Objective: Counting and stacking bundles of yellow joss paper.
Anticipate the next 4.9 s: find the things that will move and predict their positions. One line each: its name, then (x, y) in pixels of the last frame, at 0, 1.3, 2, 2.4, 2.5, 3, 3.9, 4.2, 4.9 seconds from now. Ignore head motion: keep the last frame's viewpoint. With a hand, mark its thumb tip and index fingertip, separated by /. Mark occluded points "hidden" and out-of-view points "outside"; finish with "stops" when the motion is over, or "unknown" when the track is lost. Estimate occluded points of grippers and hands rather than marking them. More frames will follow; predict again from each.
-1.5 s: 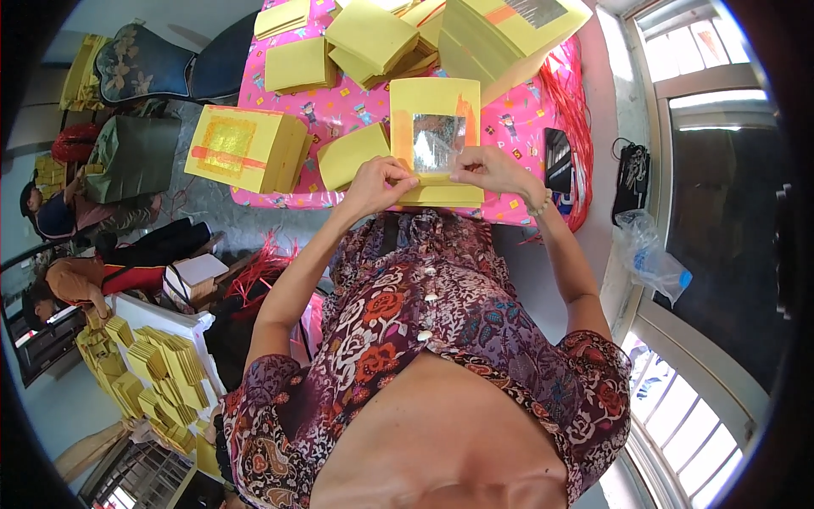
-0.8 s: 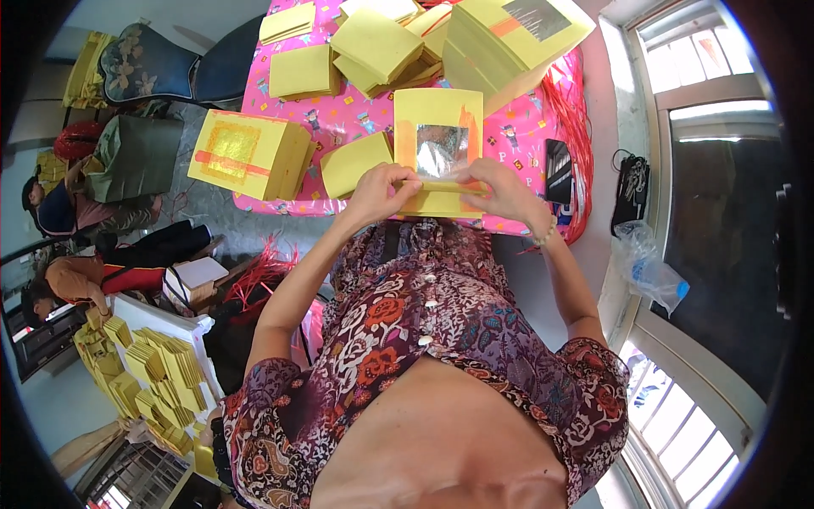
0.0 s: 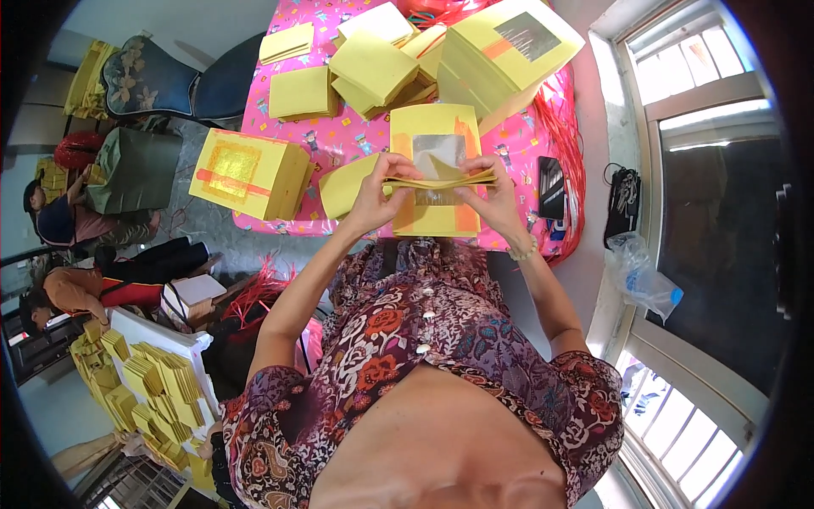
bundle of yellow joss paper with silver foil: (435, 155) (434, 153) (434, 139) stops
left hand: (412, 186)/(408, 165) (405, 190)/(422, 176) (414, 153)/(393, 130) (413, 151)/(391, 126) (412, 150)/(391, 123) (411, 143)/(387, 115) (431, 164)/(423, 146) (431, 163)/(422, 146) (410, 165)/(403, 150)
right hand: (457, 187)/(466, 169) (461, 194)/(449, 173) (458, 148)/(464, 141) (457, 144)/(466, 142) (457, 145)/(466, 142) (457, 143)/(467, 144) (444, 165)/(451, 162) (441, 167)/(449, 164) (438, 172)/(449, 168)

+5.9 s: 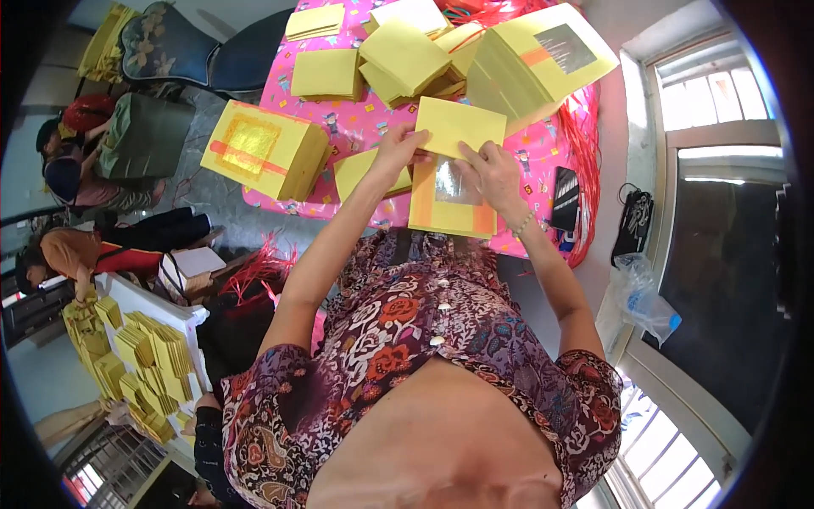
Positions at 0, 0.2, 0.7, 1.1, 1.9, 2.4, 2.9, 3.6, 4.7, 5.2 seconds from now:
bundle of yellow joss paper with silver foil: (459, 129) (425, 120) (370, 175) stops
bundle of yellow joss paper with silver foil: hidden hidden (458, 171) (458, 171) (458, 171) (457, 170) (456, 164) (460, 161) (456, 162) (457, 149)
left hand: (422, 133)/(417, 128) (390, 135)/(386, 121) (349, 190)/(344, 180) (352, 190)/(346, 183) (349, 185)/(333, 177) (436, 231)/(435, 212) (440, 210)/(432, 211) (428, 213)/(436, 194) (421, 186)/(434, 177) (428, 169)/(420, 145)
right hand: (460, 167)/(463, 147) (463, 161)/(467, 140) (474, 176)/(473, 164) (477, 179)/(477, 170) (480, 226)/(483, 205) (480, 228)/(485, 220) (479, 213)/(485, 214) (486, 202)/(487, 201) (482, 208)/(465, 185) (483, 167)/(488, 160)

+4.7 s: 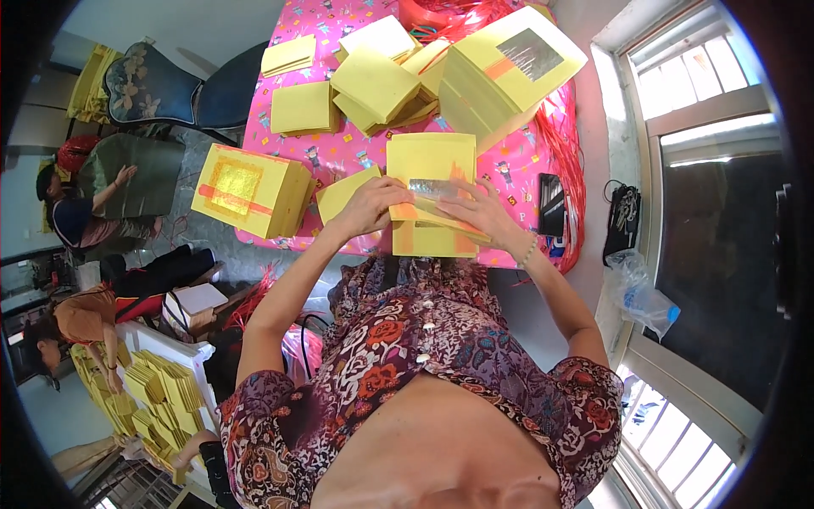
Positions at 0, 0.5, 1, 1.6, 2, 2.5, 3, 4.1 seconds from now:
bundle of yellow joss paper with silver foil: (432, 181) (433, 167) stops
left hand: (400, 209)/(412, 199) (405, 191)/(395, 168) (405, 194)/(397, 170) (405, 192)/(398, 172) (404, 189)/(398, 167) (424, 195)/(419, 177) (426, 197)/(418, 178) (403, 193)/(385, 179)
right hand: (462, 223)/(442, 203) (459, 183)/(464, 175) (460, 184)/(473, 185) (459, 183)/(473, 187) (458, 183)/(472, 186) (461, 178)/(476, 178) (441, 204)/(448, 201) (437, 202)/(448, 198)

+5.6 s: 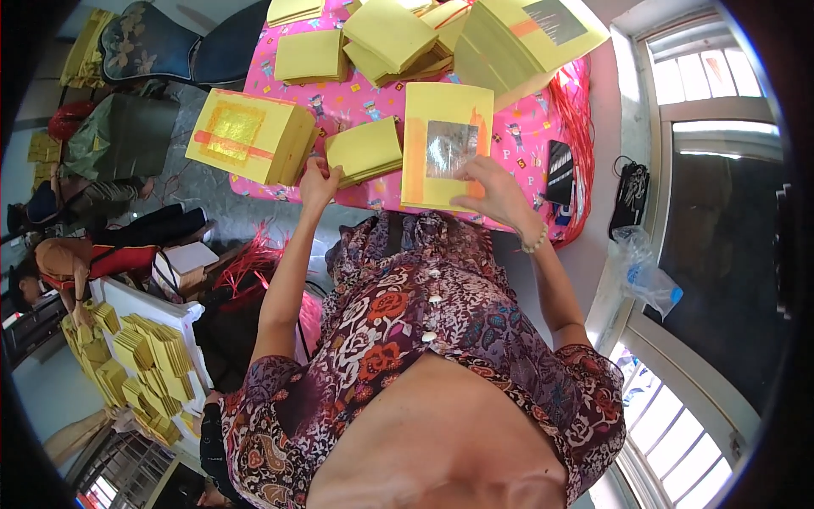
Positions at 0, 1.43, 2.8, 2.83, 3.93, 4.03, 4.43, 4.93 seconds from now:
bundle of yellow joss paper with silver foil: (362, 145) (345, 151) stops
bundle of yellow joss paper with silver foil: (448, 145) (442, 140) (441, 139) (442, 140) (444, 124) stops
left hand: (339, 169)/(320, 163) (413, 204)/(416, 181) (406, 181)/(424, 160) (405, 181)/(424, 161) (412, 136)/(397, 119) (412, 136)/(396, 116) (412, 133)/(392, 107) (415, 131)/(412, 119)
right hand: (459, 193)/(464, 177) (457, 186)/(461, 186) (468, 197)/(453, 165) (468, 196)/(453, 166) (470, 134)/(482, 132) (472, 134)/(482, 130) (472, 133)/(483, 125) (471, 130)/(482, 122)

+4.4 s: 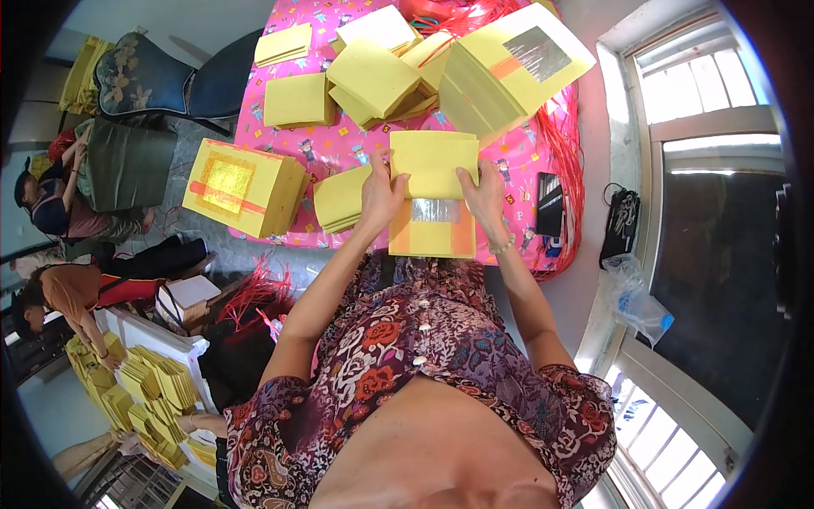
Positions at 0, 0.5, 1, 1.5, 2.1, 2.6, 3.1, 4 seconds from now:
bundle of yellow joss paper with silver foil: (434, 164) (433, 164) (434, 161) (434, 161) (435, 162) (434, 160) (400, 153) (356, 190)
left hand: (404, 175)/(385, 151) (407, 173)/(404, 162) (428, 189)/(420, 173) (429, 188)/(421, 172) (407, 191)/(401, 171) (404, 177)/(394, 163) (375, 165)/(363, 149) (343, 205)/(333, 199)
right hand: (460, 173)/(471, 164) (459, 170)/(470, 161) (458, 180)/(469, 174) (445, 192)/(454, 189) (441, 191)/(447, 186) (440, 195)/(442, 174) (433, 182)/(437, 159) (376, 202)/(371, 187)

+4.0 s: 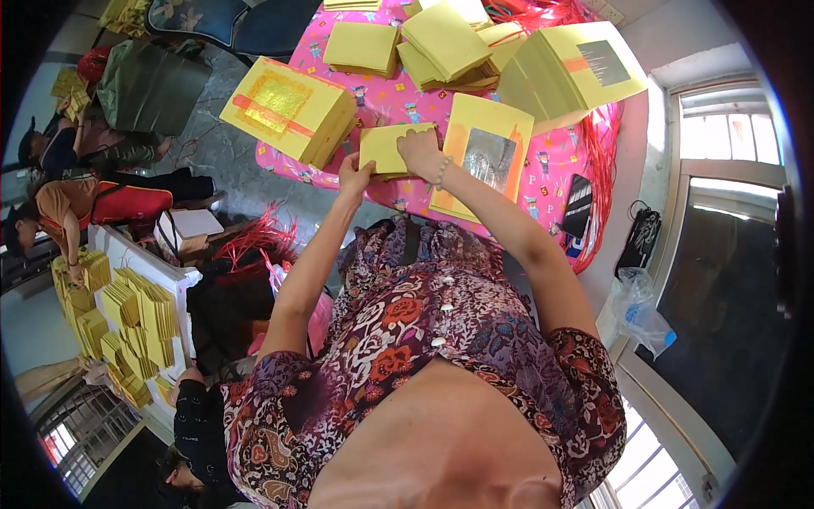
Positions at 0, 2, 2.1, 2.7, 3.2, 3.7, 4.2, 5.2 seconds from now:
left hand: (372, 161)/(363, 152) (388, 169)/(386, 163) (387, 169)/(385, 163) (424, 178)/(420, 165) (435, 206)/(437, 188) (437, 208)/(437, 188) (441, 200)/(441, 185) (449, 164)/(452, 143)
right hand: (409, 164)/(407, 148) (402, 165)/(405, 152) (402, 166)/(406, 152) (477, 216)/(483, 200) (480, 200)/(483, 200) (478, 199)/(482, 200) (480, 197)/(483, 199) (501, 176)/(503, 161)

